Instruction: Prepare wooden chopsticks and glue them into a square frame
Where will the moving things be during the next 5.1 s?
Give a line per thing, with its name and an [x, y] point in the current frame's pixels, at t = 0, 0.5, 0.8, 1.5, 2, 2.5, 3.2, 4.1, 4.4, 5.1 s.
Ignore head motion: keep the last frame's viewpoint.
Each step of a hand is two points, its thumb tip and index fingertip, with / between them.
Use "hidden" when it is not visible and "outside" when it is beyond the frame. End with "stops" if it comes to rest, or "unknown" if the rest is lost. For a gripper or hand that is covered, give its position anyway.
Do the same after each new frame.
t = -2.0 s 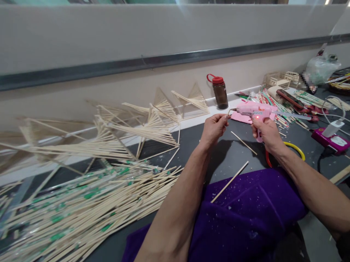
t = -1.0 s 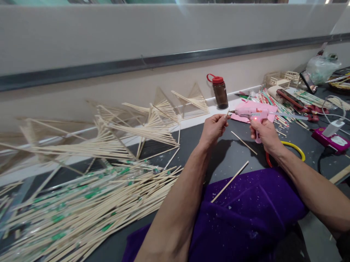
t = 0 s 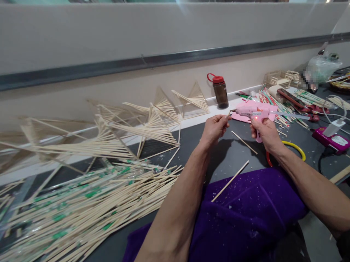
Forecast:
wooden chopstick: [227, 116] [227, 116] [226, 117] [226, 116] [227, 117] [227, 117] [226, 118] [227, 117] [227, 117] [224, 123]
left hand: [231, 117]/[231, 120] [230, 117]/[231, 120] [230, 117]/[230, 120] [230, 117]/[230, 120] [229, 118]/[230, 121] [230, 118]/[230, 121] [228, 119]/[229, 121] [229, 119]/[230, 122] [229, 119]/[231, 122] [225, 125]/[226, 125]
right hand: [250, 119]/[252, 128] [249, 119]/[252, 128] [248, 120]/[251, 129] [249, 120]/[252, 128] [250, 121]/[253, 130] [250, 121]/[253, 128] [249, 121]/[252, 129] [249, 120]/[252, 128] [251, 118]/[252, 126] [252, 118]/[255, 121]

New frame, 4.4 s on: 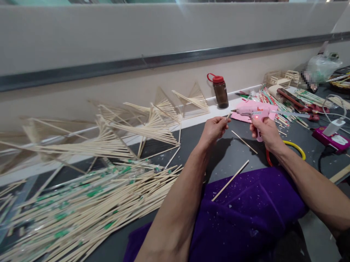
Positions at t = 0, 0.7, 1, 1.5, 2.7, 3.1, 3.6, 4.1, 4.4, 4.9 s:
pink hot glue gun: [254, 111] [254, 115] [251, 119] [250, 121] [250, 124] stops
wooden chopstick: [227, 117] [224, 123] [221, 124] [212, 134] [210, 138] stops
left hand: [229, 119]/[230, 122] [225, 125]/[226, 125] [223, 126]/[222, 126] [223, 129]/[222, 128] [222, 132]/[224, 129] stops
right hand: [250, 118]/[252, 125] [252, 118]/[255, 120] [246, 121]/[251, 122] [247, 120]/[253, 120] [236, 134]/[236, 135] [235, 135]/[234, 136] stops

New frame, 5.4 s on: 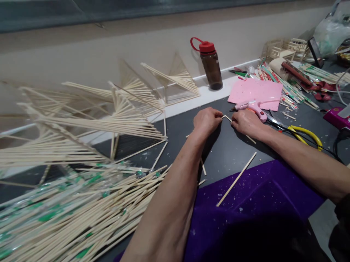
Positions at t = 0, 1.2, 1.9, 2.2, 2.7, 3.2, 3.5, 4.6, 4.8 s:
wooden chopstick: [202, 162] [202, 162] [202, 162] [202, 162] [202, 162] [202, 162] [202, 162] [194, 166] [198, 166]
left hand: [219, 119]/[223, 115] [221, 115]/[225, 115] [221, 115]/[226, 115] [221, 117]/[225, 113] [221, 116]/[225, 115] [222, 115]/[226, 115] [210, 105]/[214, 102] [181, 134]/[185, 127] [182, 133]/[188, 127]
right hand: [234, 122]/[234, 123] [236, 122]/[234, 123] [235, 121]/[234, 123] [233, 122]/[234, 122] [235, 122]/[235, 123] [236, 122]/[234, 123] [236, 116]/[236, 118] [204, 154]/[205, 147] [209, 154]/[207, 150]

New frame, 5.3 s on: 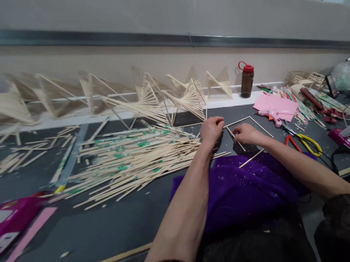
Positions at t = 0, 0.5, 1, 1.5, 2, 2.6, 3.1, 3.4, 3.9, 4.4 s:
wooden chopstick: [236, 139] [237, 139] [241, 139] [243, 126] [238, 134] [240, 135] [243, 133] [244, 131] stops
left hand: [222, 122]/[223, 120] [223, 126]/[223, 126] [224, 123]/[225, 124] [231, 115]/[232, 115] [244, 116]/[241, 121] [252, 126]/[246, 127] [254, 125]/[249, 127] [252, 124]/[246, 126] [250, 124]/[244, 126] [249, 124]/[244, 127]
right hand: [237, 139]/[233, 137] [237, 140]/[233, 138] [241, 140]/[236, 137] [244, 129]/[237, 125] [244, 119]/[241, 123] [247, 119]/[246, 122] [249, 116]/[248, 121] [273, 101]/[271, 109] [273, 117]/[276, 116] [272, 120]/[275, 119]

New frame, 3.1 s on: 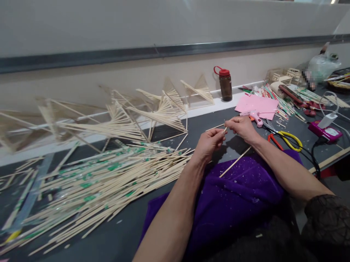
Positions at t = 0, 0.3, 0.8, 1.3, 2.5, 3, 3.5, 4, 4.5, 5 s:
pink hot glue gun: [254, 116] [254, 116] [252, 114] [253, 115] [228, 110] [227, 110] stops
wooden chopstick: [218, 142] [218, 140] [217, 139] [218, 139] [206, 137] stops
left hand: [229, 131]/[227, 133] [227, 130]/[224, 132] [226, 131]/[223, 133] [226, 131]/[223, 133] [207, 119]/[209, 124] [208, 119]/[209, 124] [209, 120]/[210, 124] stops
right hand: [225, 122]/[225, 127] [249, 103]/[249, 111] [255, 118]/[258, 116] [255, 121]/[258, 119] [230, 116]/[230, 121] [228, 115]/[234, 124] [229, 115]/[236, 125] [229, 116]/[235, 125] [229, 115]/[235, 125] [231, 113]/[237, 123]

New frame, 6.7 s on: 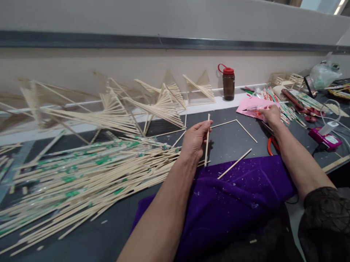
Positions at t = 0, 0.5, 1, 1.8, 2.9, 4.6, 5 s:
wooden chopstick: [207, 140] [194, 142] [206, 143] [206, 147] [206, 145] [204, 143] [203, 142]
left hand: [213, 122]/[212, 123] [202, 125]/[198, 127] [209, 129]/[207, 131] [209, 134]/[209, 136] [210, 134]/[209, 134] [208, 132]/[205, 131] [207, 132]/[205, 131]
right hand: [256, 107]/[258, 107] [251, 107]/[252, 104] [224, 126]/[223, 128] [229, 123]/[225, 122] [228, 120]/[225, 119] [221, 121]/[218, 123] [221, 121]/[217, 124]

